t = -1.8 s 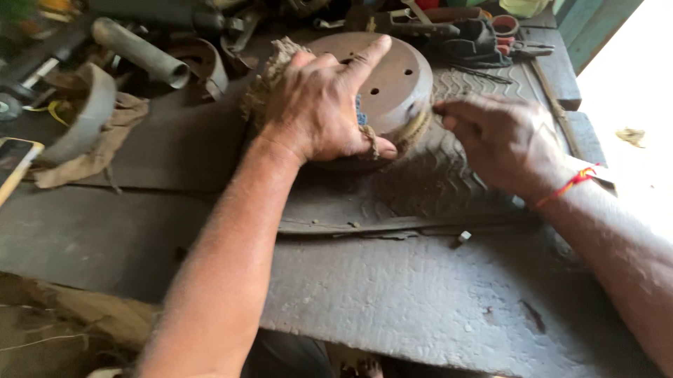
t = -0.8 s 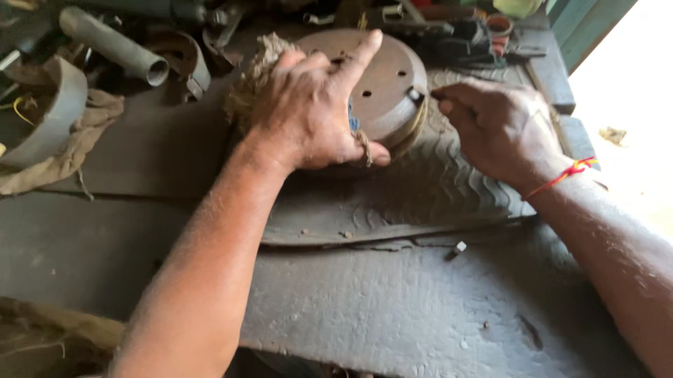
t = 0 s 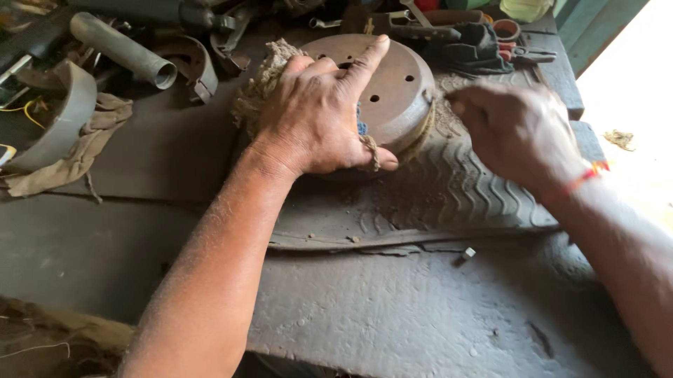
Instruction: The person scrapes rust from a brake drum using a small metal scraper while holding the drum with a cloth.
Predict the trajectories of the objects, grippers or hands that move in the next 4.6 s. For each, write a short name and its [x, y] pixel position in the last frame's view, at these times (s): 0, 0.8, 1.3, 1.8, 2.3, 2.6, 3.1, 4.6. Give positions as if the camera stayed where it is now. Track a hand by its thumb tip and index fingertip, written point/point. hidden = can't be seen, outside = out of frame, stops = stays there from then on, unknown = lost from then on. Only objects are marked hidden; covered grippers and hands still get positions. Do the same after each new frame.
flat metal scraper: [435, 96] [437, 86] [436, 78] [392, 122] [433, 102] [429, 116] [467, 93] [448, 103]
frayed dirty cloth: [262, 81] [262, 79] [261, 77] [258, 82] [260, 79] [253, 77] [253, 69] [240, 69]
left hand: [390, 169]/[381, 27] [390, 167]/[378, 25] [393, 163]/[382, 26] [393, 166]/[384, 24] [393, 164]/[383, 23] [390, 164]/[379, 25] [379, 97]/[362, 44] [358, 76]/[347, 57]
right hand: [449, 105]/[445, 101] [454, 96]/[453, 94] [450, 94]/[448, 88] [419, 125]/[412, 116] [445, 118]/[440, 111] [449, 129]/[443, 118] [469, 105]/[470, 95] [452, 114]/[456, 111]

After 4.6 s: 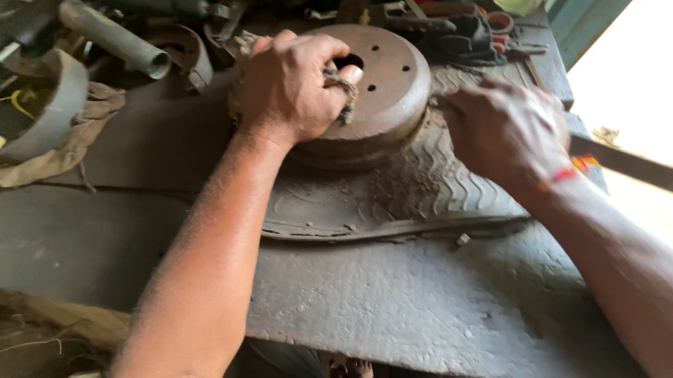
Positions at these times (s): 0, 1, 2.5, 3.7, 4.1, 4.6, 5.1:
flat metal scraper: [444, 101] [447, 89] [425, 109] [434, 94] [434, 104] [439, 89] [431, 82]
right hand: [447, 111]/[452, 109] [455, 100]/[460, 96] [435, 130]/[430, 105] [446, 107]/[447, 96] [445, 108]/[446, 96] [451, 104]/[451, 92] [444, 98]/[443, 87]

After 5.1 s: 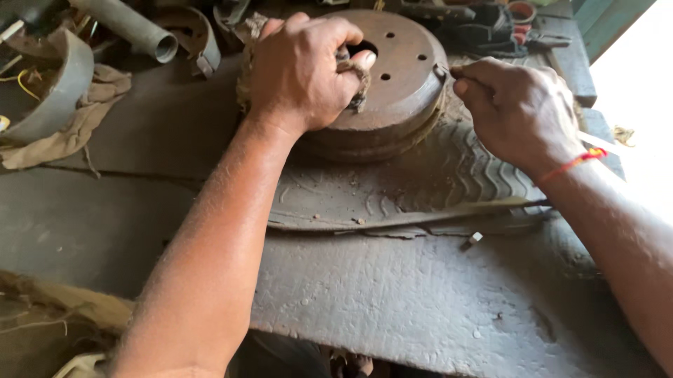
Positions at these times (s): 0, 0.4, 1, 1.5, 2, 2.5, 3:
flat metal scraper: [446, 71] [429, 86] [414, 101] [420, 95] [414, 100] [429, 82] [484, 62]
frayed dirty cloth: [248, 50] [250, 55] [246, 58] [246, 54] [246, 62] [251, 61] [259, 78]
left hand: [371, 58]/[358, 45] [371, 58]/[360, 44] [369, 59]/[356, 46] [368, 61]/[355, 47] [367, 63]/[355, 51] [362, 48]/[353, 47] [399, 50]/[363, 1]
right hand: [459, 89]/[457, 77] [439, 101]/[441, 94] [434, 105]/[436, 102] [439, 100]/[446, 100] [428, 106]/[434, 100] [442, 87]/[450, 92] [487, 72]/[496, 71]

